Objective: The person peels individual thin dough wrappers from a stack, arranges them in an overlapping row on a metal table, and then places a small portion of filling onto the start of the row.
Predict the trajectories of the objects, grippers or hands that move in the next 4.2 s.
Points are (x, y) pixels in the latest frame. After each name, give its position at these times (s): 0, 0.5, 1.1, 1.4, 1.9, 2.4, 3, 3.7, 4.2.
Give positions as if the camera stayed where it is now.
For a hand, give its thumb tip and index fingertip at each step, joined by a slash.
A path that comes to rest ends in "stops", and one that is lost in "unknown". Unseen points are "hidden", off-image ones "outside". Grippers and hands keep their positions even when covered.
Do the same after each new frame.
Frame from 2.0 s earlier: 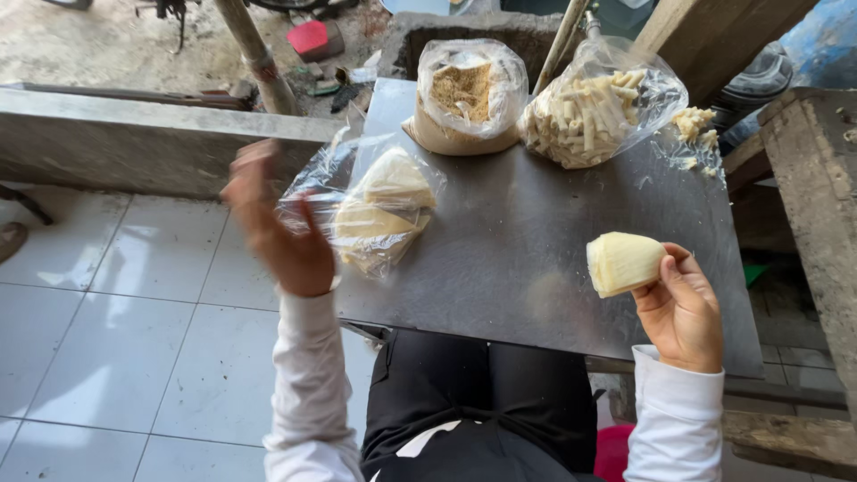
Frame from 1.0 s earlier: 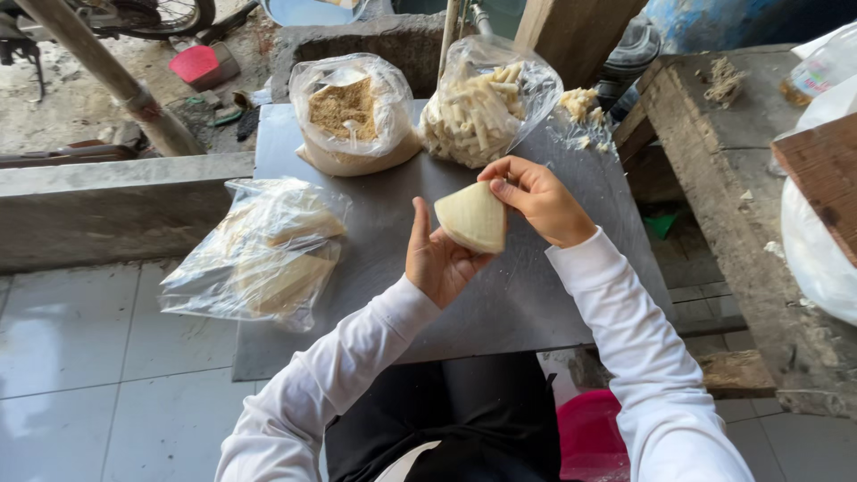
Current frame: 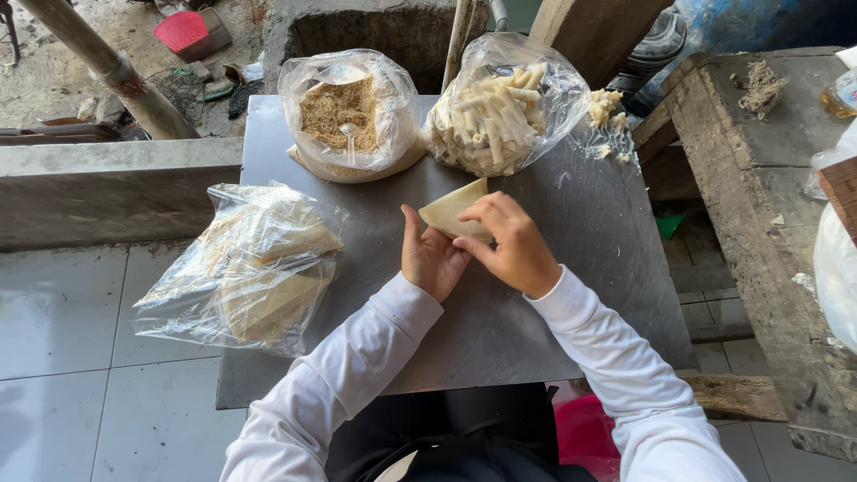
stack of triangular dough wrappers: (458, 212) (459, 218) (464, 214) (457, 220) (441, 215) (410, 206) (419, 210) (458, 222) (452, 231)
thin triangular dough wrapper: hidden hidden hidden (479, 217) (493, 200) (498, 219) (497, 214) (502, 209) (502, 209)
left hand: (400, 208)/(471, 205) (449, 218)/(475, 208) (474, 237)/(480, 217) (455, 226)/(466, 214) (436, 217)/(442, 209) (404, 210)/(407, 201) (412, 212)/(418, 203) (450, 234)/(463, 218) (468, 238)/(461, 224)
right hand: (460, 243)/(467, 220) (470, 235)/(472, 229) (465, 230)/(468, 227) (493, 204)/(488, 203) (507, 194)/(500, 192) (495, 237)/(490, 228) (492, 233)/(486, 222) (471, 247)/(475, 240) (488, 229)/(484, 223)

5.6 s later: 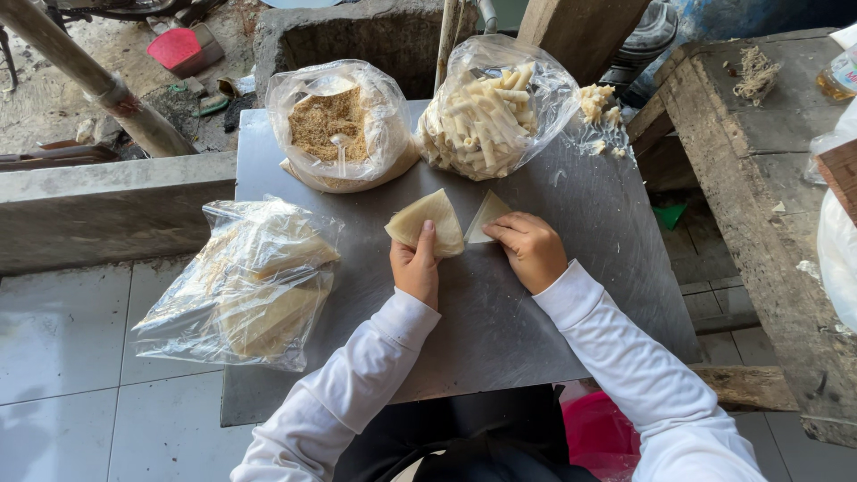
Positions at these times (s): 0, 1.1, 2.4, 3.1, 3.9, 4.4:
stack of triangular dough wrappers: (427, 224) (437, 225) (478, 231) (462, 237) (428, 223) (431, 225)
left hand: (427, 225)/(423, 213) (403, 229)/(428, 213) (429, 251)/(485, 228) (476, 249)/(464, 217) (424, 231)/(412, 211) (428, 231)/(417, 210)
right hand: (500, 236)/(488, 226) (479, 249)/(488, 221) (471, 249)/(475, 241) (491, 242)/(491, 232) (497, 239)/(491, 230) (486, 249)/(481, 239)

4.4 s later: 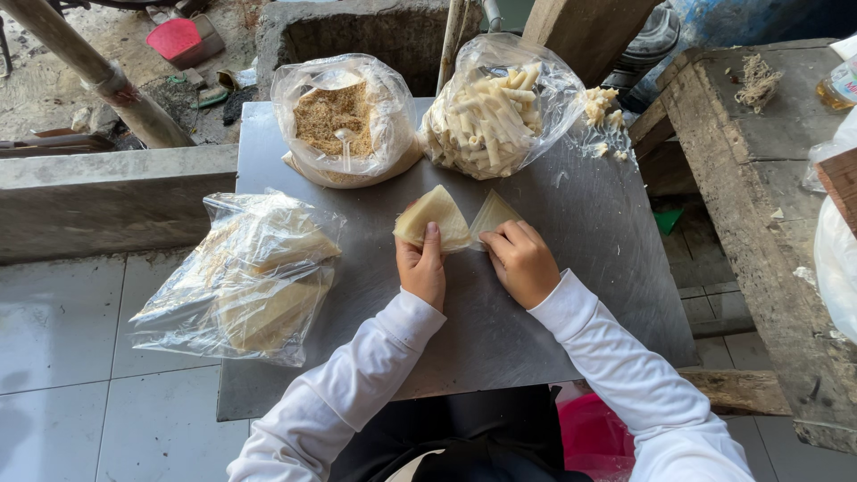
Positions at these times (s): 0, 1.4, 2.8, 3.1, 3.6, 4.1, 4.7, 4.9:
stack of triangular dough wrappers: (434, 220) (465, 221) (430, 209) (432, 210) (435, 210) (462, 220) (449, 224) (436, 217)
thin triangular dough wrapper: hidden (471, 221) (495, 227) (496, 226) (502, 232) (502, 232) (502, 232) hidden
thin triangular dough wrapper: hidden hidden hidden hidden hidden hidden (517, 193) (501, 232)
left hand: (430, 226)/(420, 204) (464, 241)/(463, 208) (415, 222)/(408, 194) (417, 222)/(411, 193) (421, 223)/(418, 193) (418, 231)/(452, 201) (452, 229)/(433, 201) (437, 224)/(416, 197)
right hand: (489, 245)/(483, 235) (475, 241)/(479, 235) (506, 248)/(496, 236) (501, 252)/(493, 240) (488, 266)/(487, 238) (471, 249)/(473, 237) (539, 189)/(533, 183) (532, 230)/(512, 220)

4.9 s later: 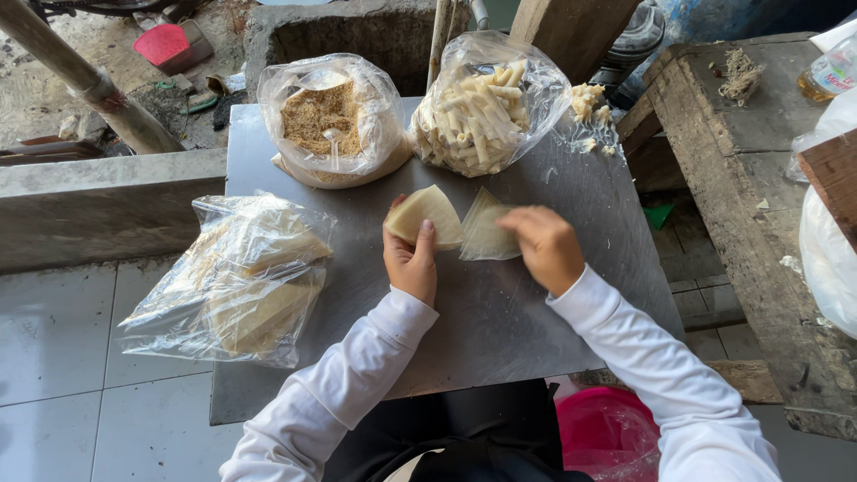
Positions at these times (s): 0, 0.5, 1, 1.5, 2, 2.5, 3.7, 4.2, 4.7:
stack of triangular dough wrappers: (426, 217) (428, 219) (431, 218) (432, 220) (433, 220) (447, 223) (453, 232) (432, 215) (433, 215)
thin triangular dough wrapper: hidden hidden hidden hidden hidden hidden (495, 211) (496, 234) (500, 234)
left hand: (427, 223)/(406, 197) (430, 224)/(408, 197) (432, 224)/(410, 197) (433, 226)/(412, 197) (434, 226)/(413, 197) (422, 224)/(425, 198) (465, 236)/(444, 203) (432, 223)/(408, 195) (433, 221)/(409, 193)
right hand: (521, 227)/(501, 218) (503, 262)/(493, 250) (504, 266)/(492, 251) (502, 268)/(490, 256) (500, 270)/(489, 260) (485, 268)/(497, 243) (495, 213)/(495, 211) (510, 249)/(499, 240) (501, 263)/(493, 251)

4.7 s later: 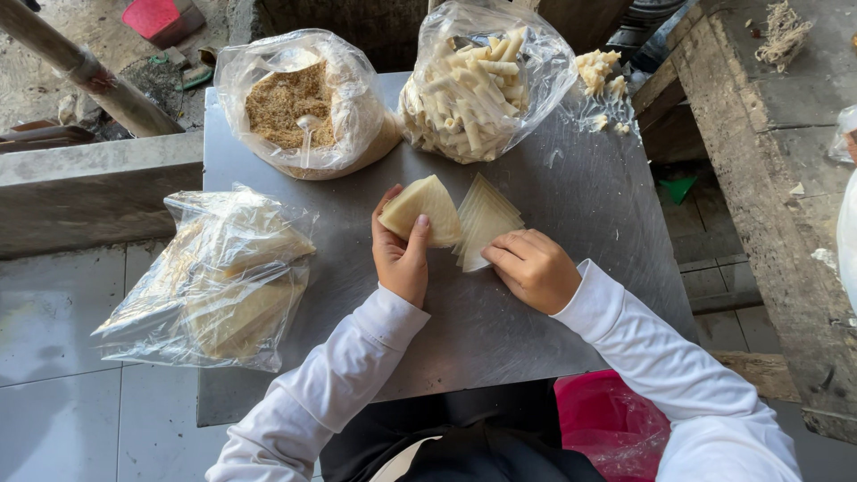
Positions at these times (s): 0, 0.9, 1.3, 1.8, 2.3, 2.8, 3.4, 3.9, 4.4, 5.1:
stack of triangular dough wrappers: (423, 212) (426, 213) (461, 223) (452, 226) (428, 216) (419, 211) (420, 210) (442, 221) (450, 224) (418, 211)
thin triangular dough wrapper: hidden hidden hidden (466, 235) (519, 195) (486, 247) (486, 251) (477, 270) (477, 270) hidden
thin triangular dough wrapper: hidden hidden hidden hidden hidden hidden hidden hidden (455, 236) (492, 249)
left hand: (423, 219)/(398, 188) (418, 218)/(404, 188) (393, 232)/(439, 196) (472, 245)/(444, 199) (429, 221)/(398, 191) (418, 219)/(386, 190) (418, 219)/(387, 191) (396, 226)/(411, 196) (454, 244)/(434, 201) (410, 213)/(390, 190)
right hand: (496, 263)/(486, 252) (479, 287)/(482, 257) (476, 266)/(483, 240) (485, 234)/(478, 229) (522, 212)/(529, 207) (498, 270)/(487, 263) (495, 277)/(485, 271) (479, 268)/(487, 247) (472, 244)/(474, 240) (517, 225)/(511, 217)

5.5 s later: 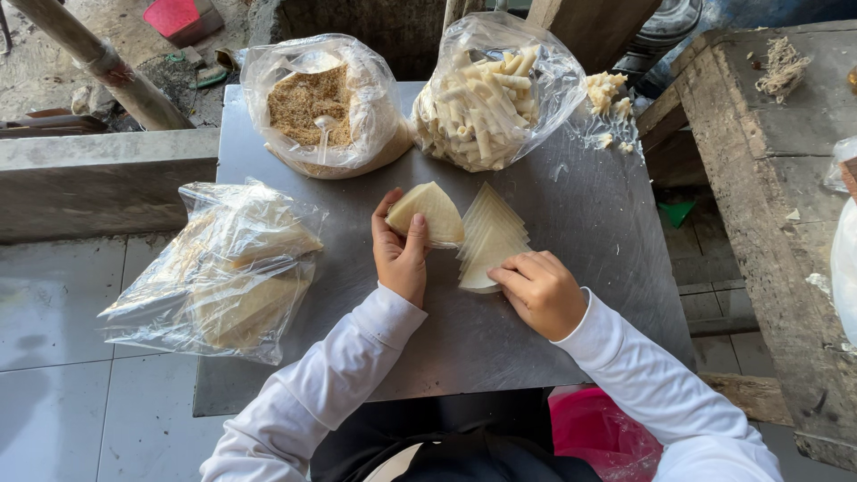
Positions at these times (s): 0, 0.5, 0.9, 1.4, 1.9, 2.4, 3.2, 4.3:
stack of triangular dough wrappers: (426, 216) (429, 217) (449, 224) (454, 217) (453, 221) (423, 211) (425, 215) (450, 221)
thin triangular dough wrapper: hidden hidden hidden hidden (463, 232) (498, 254) (491, 272) (480, 283)
left hand: (417, 216)/(399, 192) (420, 219)/(401, 195) (420, 223)/(424, 198) (458, 244)/(437, 197) (463, 242)/(439, 199) (421, 219)/(392, 191) (424, 223)/(396, 194) (465, 247)/(435, 202)
right hand: (502, 284)/(493, 273) (500, 291)/(492, 278) (489, 301)/(497, 267) (467, 253)/(473, 229) (478, 243)/(478, 235) (518, 258)/(506, 253) (507, 298)/(494, 290) (472, 246)/(473, 237)

